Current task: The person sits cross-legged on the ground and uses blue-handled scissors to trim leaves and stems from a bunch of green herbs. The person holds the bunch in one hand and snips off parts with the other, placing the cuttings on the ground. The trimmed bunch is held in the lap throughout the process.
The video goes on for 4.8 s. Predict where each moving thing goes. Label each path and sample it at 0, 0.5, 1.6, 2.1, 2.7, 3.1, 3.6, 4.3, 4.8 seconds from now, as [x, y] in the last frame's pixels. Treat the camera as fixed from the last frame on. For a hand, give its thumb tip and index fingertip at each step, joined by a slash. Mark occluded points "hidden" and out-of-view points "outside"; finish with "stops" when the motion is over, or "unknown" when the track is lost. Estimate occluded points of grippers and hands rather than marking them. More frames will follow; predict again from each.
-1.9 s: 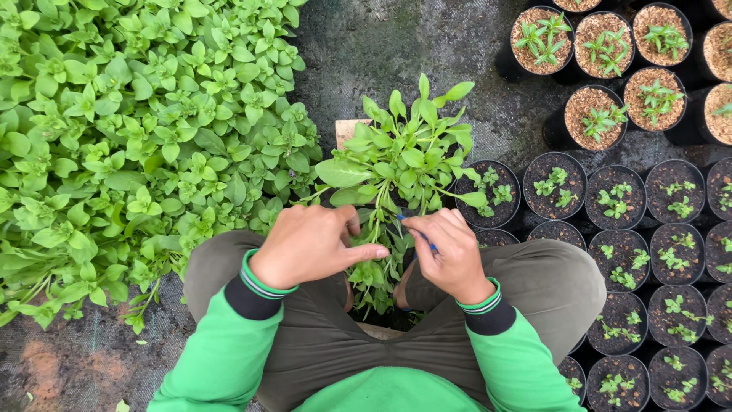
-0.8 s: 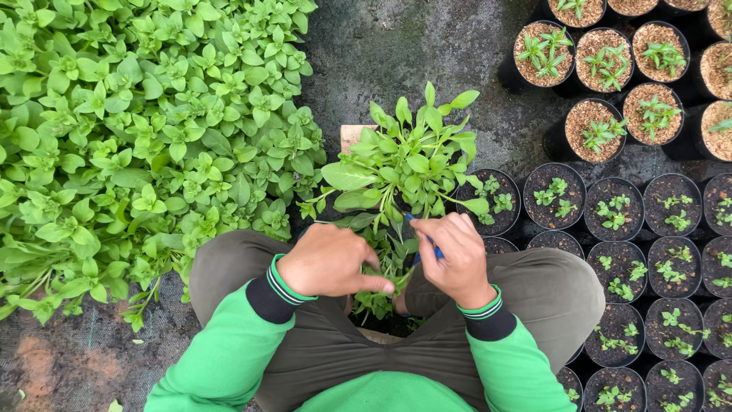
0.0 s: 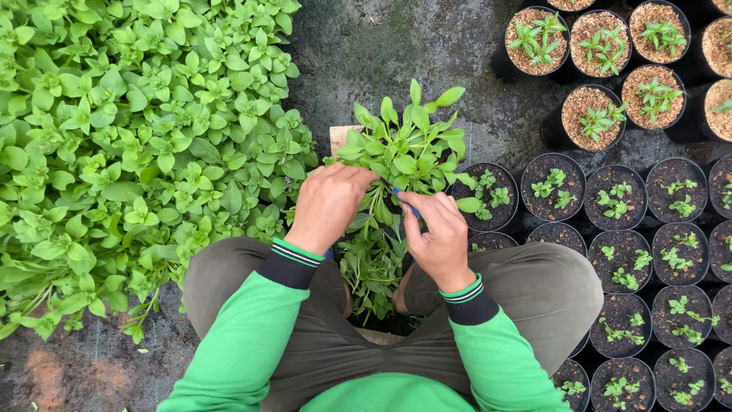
blue-handled scissors: [400, 196] [399, 199] [395, 200] [395, 199] [393, 203] [389, 204] [379, 207] [364, 203] [364, 188]
large green leaf: hidden hidden [343, 178] [345, 182] [386, 318] [379, 305] stops
left hand: [364, 187]/[372, 177] [362, 191]/[361, 187] [340, 179]/[325, 167] [341, 195]/[329, 181] [347, 218]/[336, 212] [343, 207]/[324, 200] [323, 202]/[303, 182] [315, 193]/[312, 186] [341, 172]/[331, 159]
right hand: [407, 205]/[403, 195] [405, 206]/[401, 197] [410, 212]/[401, 200] [406, 209]/[399, 197] [403, 214]/[399, 203] [396, 211]/[393, 202] [390, 218]/[385, 210] [376, 213]/[367, 202] [371, 203]/[367, 189]

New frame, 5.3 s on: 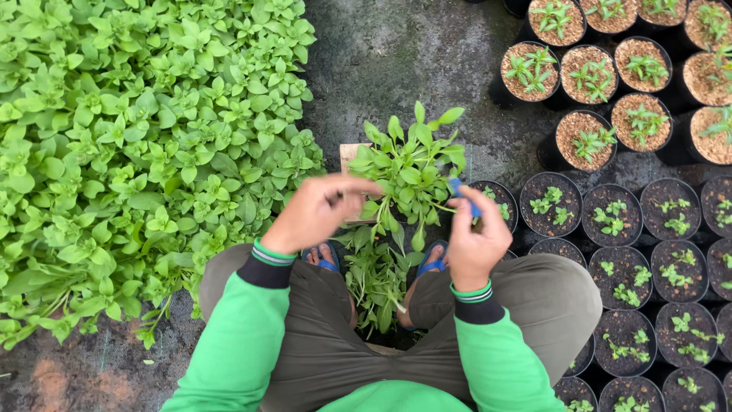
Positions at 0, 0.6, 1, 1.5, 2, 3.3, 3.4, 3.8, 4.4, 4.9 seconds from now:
blue-handled scissors: [459, 192] [448, 236] [445, 243] [479, 158] [451, 216] [473, 215] [472, 221] [461, 239] [428, 224] [422, 220]
left hand: [360, 201]/[377, 190] [357, 117]/[368, 122] [360, 118]/[377, 125] [352, 139]/[350, 154] [398, 216]/[399, 188] [396, 238]/[401, 230] [396, 257]/[397, 242] [404, 229]/[415, 217] [421, 192]/[424, 185] [422, 195]/[424, 189]
right hand: [463, 201]/[466, 189] [431, 249]/[450, 226] [439, 254]/[449, 236] [483, 158]/[484, 146] [453, 227]/[454, 219] [477, 220]/[477, 214] [480, 226]/[479, 219] [464, 244]/[466, 238] [432, 240]/[429, 226] [425, 235]/[421, 220]

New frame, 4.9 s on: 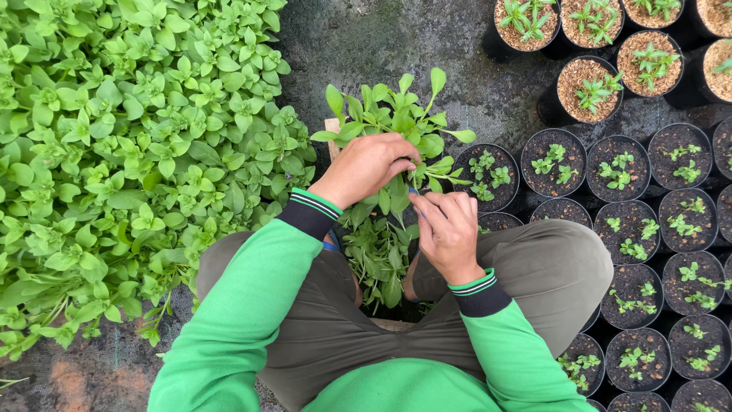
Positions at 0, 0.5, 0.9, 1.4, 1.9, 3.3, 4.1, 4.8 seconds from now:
blue-handled scissors: [414, 195] [420, 201] [438, 211] [422, 188] [419, 188] [437, 191] [412, 185] [436, 175]
left hand: [411, 167]/[414, 161] [406, 174]/[407, 166] [367, 190]/[369, 183] [385, 168]/[385, 160] [375, 172]/[382, 162] [399, 159]/[398, 148] [397, 156]/[395, 145] [388, 179]/[386, 176]
right hand: [419, 210]/[413, 195] [423, 202]/[418, 192] [436, 209]/[431, 202] [422, 187]/[420, 176] [418, 190]/[417, 176] [437, 190]/[435, 179] [411, 182]/[405, 169] [438, 178]/[435, 167]

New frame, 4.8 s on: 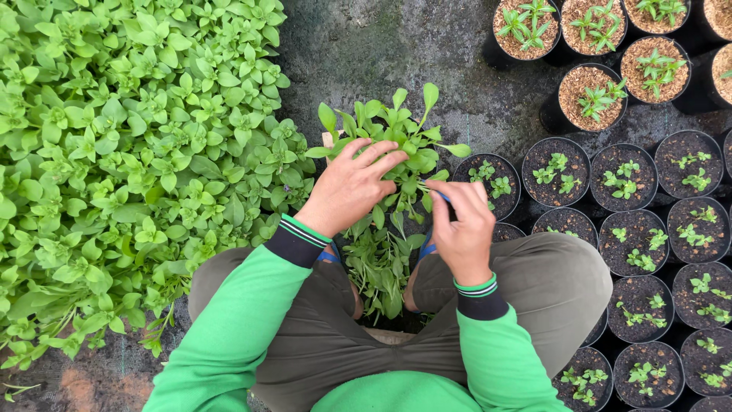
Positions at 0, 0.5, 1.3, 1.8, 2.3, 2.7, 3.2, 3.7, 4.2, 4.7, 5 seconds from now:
blue-handled scissors: [432, 191] [473, 185] [477, 123] [465, 211] [422, 218] [418, 212] [424, 214] [444, 230] [406, 180] [396, 174] [396, 173]
left hand: [386, 194]/[383, 191] [361, 167]/[360, 141] [330, 118]/[341, 132] [397, 207]/[409, 194] [393, 198]/[398, 185] [393, 198]/[395, 186] [395, 197]/[396, 186] [354, 155]/[351, 144] [364, 180]/[373, 161] [366, 184]/[369, 164] [368, 183]/[366, 166]
right hand: [435, 194]/[431, 183] [482, 194]/[482, 182] [475, 126]/[481, 110] [463, 218]/[467, 206] [419, 226]/[421, 215] [412, 219]/[415, 204] [420, 218]/[420, 206] [435, 223]/[437, 221] [413, 187]/[403, 175] [413, 192]/[394, 179] [412, 189]/[394, 176]

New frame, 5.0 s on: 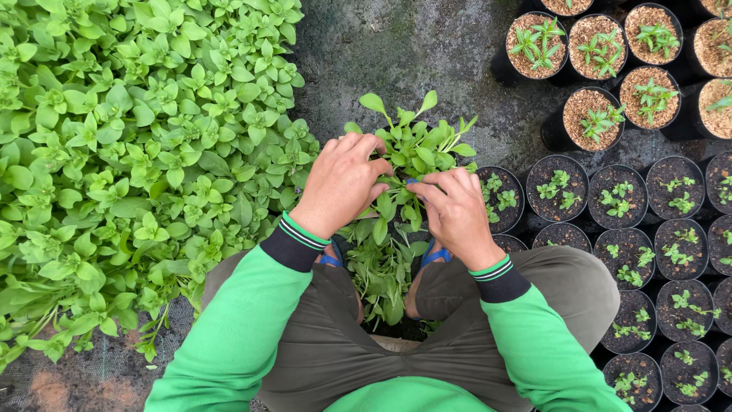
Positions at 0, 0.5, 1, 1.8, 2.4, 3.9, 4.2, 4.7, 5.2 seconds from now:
blue-handled scissors: [413, 183] [424, 195] [437, 209] [427, 216] [404, 213] [406, 202] [403, 206] [440, 265] [471, 213]
leaf with long pale stem: hidden hidden hidden hidden hidden [370, 246] [376, 281] hidden hidden
left hand: [385, 191]/[385, 174] [378, 217]/[375, 188] [377, 215]/[386, 187] [377, 189]/[374, 178] [380, 189]/[377, 174] [353, 233]/[379, 204] [360, 276]/[400, 238] [340, 188]/[332, 176] [388, 171]/[386, 160]
right hand: [427, 199]/[412, 186] [422, 190]/[410, 180] [435, 209]/[429, 201] [423, 214]/[418, 205] [413, 215]/[408, 206] [403, 203]/[398, 193] [400, 207]/[394, 197] [431, 273]/[421, 268] [468, 213]/[463, 202]

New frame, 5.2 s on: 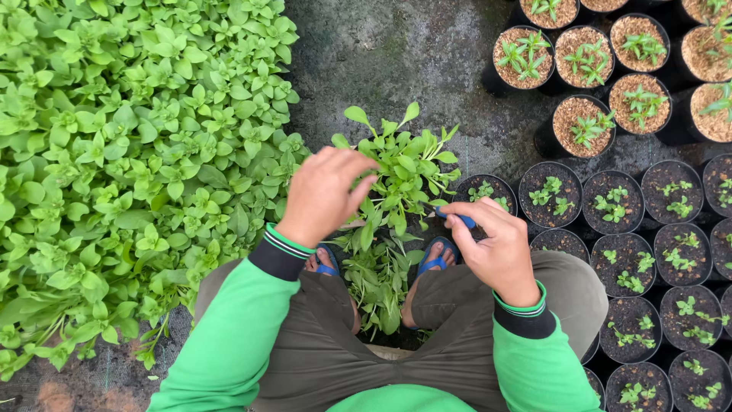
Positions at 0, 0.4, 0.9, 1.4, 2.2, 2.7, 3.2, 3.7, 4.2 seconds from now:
blue-handled scissors: [454, 219] [424, 203] [432, 195] [438, 199] [420, 190] [418, 196] [418, 191] [418, 186] hidden
left hand: [374, 180]/[372, 169] [390, 180]/[399, 162] [389, 177]/[393, 158] [392, 167]/[393, 155] [394, 168]/[391, 160] [392, 166]/[389, 157] [389, 167]/[390, 159] [391, 172]/[391, 163] [390, 167]/[390, 157]
right hand: [451, 219]/[445, 208] [422, 210]/[423, 193] [432, 204]/[432, 189] [435, 199]/[436, 191] [427, 199]/[421, 191] [427, 203]/[419, 194] [440, 200]/[423, 189] [432, 196]/[419, 189] [393, 289]/[371, 285]

